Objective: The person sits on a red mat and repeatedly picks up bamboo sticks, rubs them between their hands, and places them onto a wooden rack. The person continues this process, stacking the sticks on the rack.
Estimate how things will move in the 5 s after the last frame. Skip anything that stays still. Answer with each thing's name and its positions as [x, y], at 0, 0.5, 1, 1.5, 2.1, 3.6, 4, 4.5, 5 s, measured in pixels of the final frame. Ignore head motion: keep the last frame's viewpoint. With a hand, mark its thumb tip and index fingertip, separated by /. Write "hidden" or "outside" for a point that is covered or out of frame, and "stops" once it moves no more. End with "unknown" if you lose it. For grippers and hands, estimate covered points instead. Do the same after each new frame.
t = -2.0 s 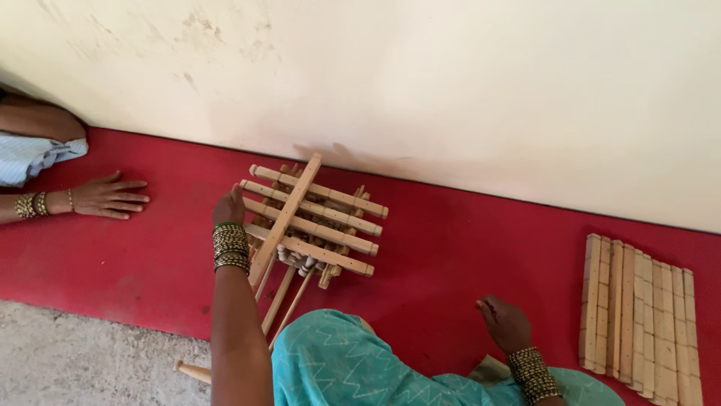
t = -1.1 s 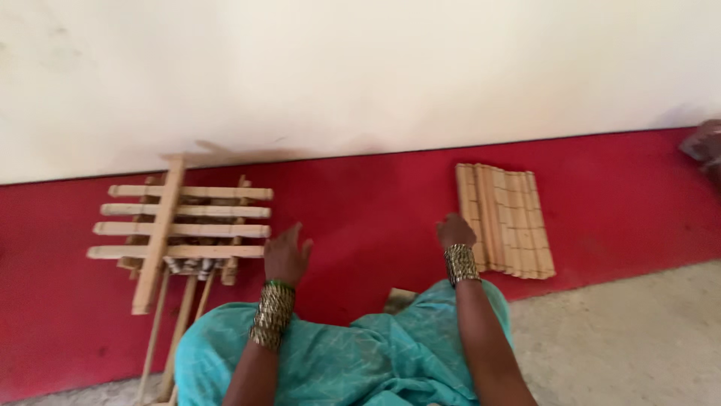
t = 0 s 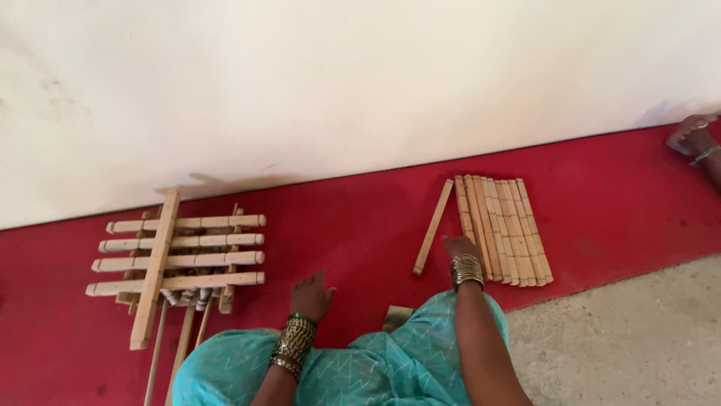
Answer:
long plain wooden stick: [155, 268] [155, 268] [155, 268] [155, 268] [155, 268] [155, 268] [155, 268] [172, 254] [158, 257]
pale notched wooden stick: [434, 227] [406, 202] [306, 283] [315, 273] [339, 232] [230, 245] stops
left hand: [333, 290]/[323, 269] [337, 270]/[328, 251] [230, 249]/[225, 244] [297, 259]/[301, 220] [362, 256]/[347, 248] [237, 241]/[229, 233] [244, 241]/[230, 236] [188, 255]/[159, 255] [168, 262]/[157, 253]
right hand: [438, 237]/[445, 249] [398, 232]/[405, 241] [357, 291]/[358, 278] [327, 237]/[312, 246] [344, 271]/[353, 267] [388, 254]/[398, 263] [388, 253]/[396, 262] [389, 254]/[399, 263] [393, 257]/[403, 266]

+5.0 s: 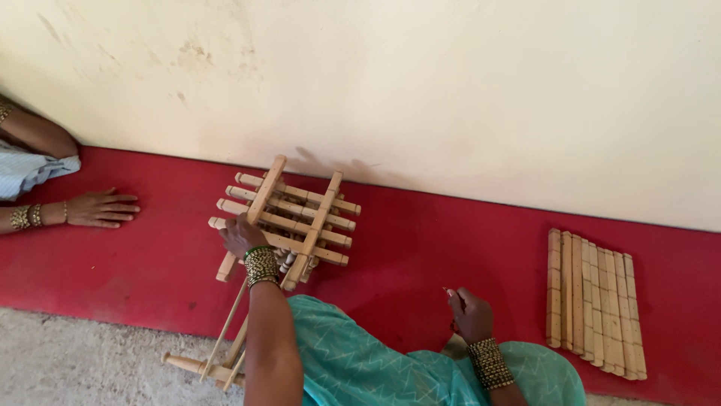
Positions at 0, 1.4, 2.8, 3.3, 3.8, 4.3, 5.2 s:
tan notched wooden stick: [554, 288] [554, 288] [532, 269] [474, 286] [438, 260] [396, 291] [385, 232]
red-orange thread: [447, 290] hidden [558, 295] [476, 275] [441, 255] [401, 280] hidden
left hand: [250, 226]/[244, 215] [337, 228]/[328, 206] [398, 295]/[400, 272] [425, 330]/[430, 290] [407, 302]/[410, 269] [391, 266]/[406, 265] [400, 279]/[387, 261]
right hand: [450, 292]/[456, 305] [472, 280]/[468, 271] [549, 286]/[557, 289] [481, 247]/[491, 271] [430, 238]/[444, 243] [400, 269]/[389, 276] [385, 304]/[385, 307]

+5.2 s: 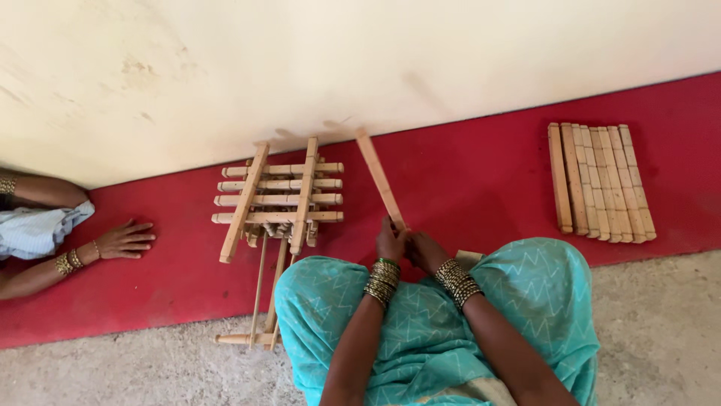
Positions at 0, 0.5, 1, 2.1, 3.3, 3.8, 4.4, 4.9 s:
tan notched wooden stick: [382, 184] [352, 166] [370, 168] [278, 192] stops
wooden stick with small holes: [560, 177] [560, 177] [560, 177] [560, 177] [565, 173] [559, 163] [477, 207] [418, 223]
red-orange thread: hidden hidden [415, 257] [422, 253] hidden hidden [497, 182] [413, 216]
left hand: [411, 222]/[394, 210] [363, 199]/[352, 188] [375, 203]/[374, 197] [280, 210]/[266, 202] [329, 217]/[322, 202] [336, 211]/[331, 195] [407, 227]/[411, 205] [429, 224]/[424, 207]
right hand: [404, 249]/[405, 252] [416, 218]/[415, 199] [421, 244]/[417, 230] [425, 253]/[425, 225] [552, 211]/[564, 212] [556, 185]/[570, 183] [498, 182]/[508, 186] [421, 210]/[426, 202]

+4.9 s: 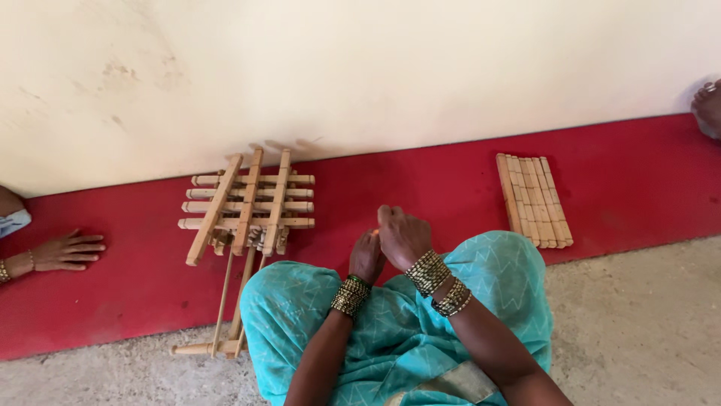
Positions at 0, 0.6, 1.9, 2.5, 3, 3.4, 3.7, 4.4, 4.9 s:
wooden stick with small holes: [382, 229] [379, 220] [431, 171] [423, 176] [413, 175] [354, 202] [317, 233] [247, 217] [226, 233]
red-orange thread: [375, 232] [363, 219] [413, 227] [407, 230] [407, 230] [402, 235] [398, 239] [388, 248] [391, 251]
left hand: [388, 245]/[384, 229] [380, 248]/[380, 234] [264, 234]/[252, 223] [231, 258]/[219, 260] [239, 257]/[210, 247] [333, 238]/[347, 212] [342, 248]/[347, 238] [259, 224]/[257, 221] [244, 231]/[241, 221]
right hand: [382, 227]/[387, 219] [375, 226]/[375, 215] [424, 222]/[413, 220] [418, 225]/[408, 226] [414, 224]/[403, 226] [387, 237]/[377, 249] [378, 246]/[368, 260] [397, 238]/[392, 252] [398, 242]/[395, 257]

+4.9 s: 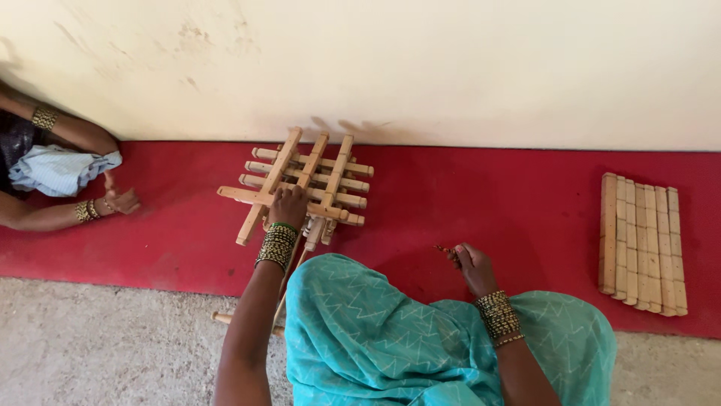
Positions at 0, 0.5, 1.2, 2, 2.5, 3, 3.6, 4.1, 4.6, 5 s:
wooden stick with zigzag marks: [608, 232] [608, 232] [608, 232] [607, 234] [591, 233] [618, 222] [519, 254] [421, 239] [393, 219] [378, 215]
red-orange thread: [448, 251] [446, 250] hidden hidden [558, 278] [627, 248] [533, 239] [493, 250] [462, 259] [463, 254]
left hand: [303, 200]/[302, 189] [303, 203]/[304, 192] [387, 230]/[395, 206] [398, 300]/[405, 279] [401, 298]/[409, 277] [411, 292]/[416, 273] [414, 289]/[419, 272] [442, 264]/[435, 239] [398, 214]/[399, 205] [391, 211]/[390, 202]
right hand: [459, 244]/[452, 259] [459, 245]/[452, 259] [501, 234]/[491, 235] [594, 276]/[619, 284] [551, 275]/[569, 285] [623, 238]/[636, 242] [516, 222]/[534, 218] [447, 253]/[451, 244] [446, 262]/[457, 249] [451, 252]/[456, 236]

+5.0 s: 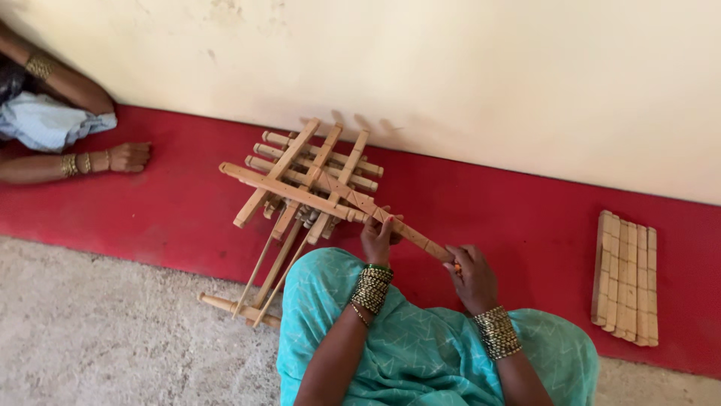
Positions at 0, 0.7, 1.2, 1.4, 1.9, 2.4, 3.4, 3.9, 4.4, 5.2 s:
wooden stick with zigzag marks: [382, 218] [347, 178] [307, 170] [307, 173] [305, 178] [307, 178] [299, 172] [304, 170] stops
pale grooved wooden stick: [603, 267] [603, 267] [603, 267] [603, 267] [603, 267] [603, 267] [603, 267] [603, 267] [603, 267] [579, 269]
red-orange thread: [455, 267] [412, 209] [369, 196] [367, 197] hidden hidden hidden hidden hidden hidden
left hand: [389, 216]/[388, 208] [396, 216]/[374, 196] [396, 224]/[397, 215] [395, 226]/[400, 220] [398, 228]/[402, 221] [398, 228]/[402, 224] [399, 227]/[399, 220] [401, 226]/[403, 223] [403, 235]/[403, 229] [399, 247]/[397, 241]
right hand: [444, 265]/[450, 249] [405, 212]/[408, 197] [356, 195]/[358, 178] [353, 198]/[354, 180] [361, 192]/[357, 178] [363, 195]/[369, 179] [347, 198]/[356, 182] [363, 189]/[364, 181] [543, 252]/[561, 257] [544, 300]/[552, 310]

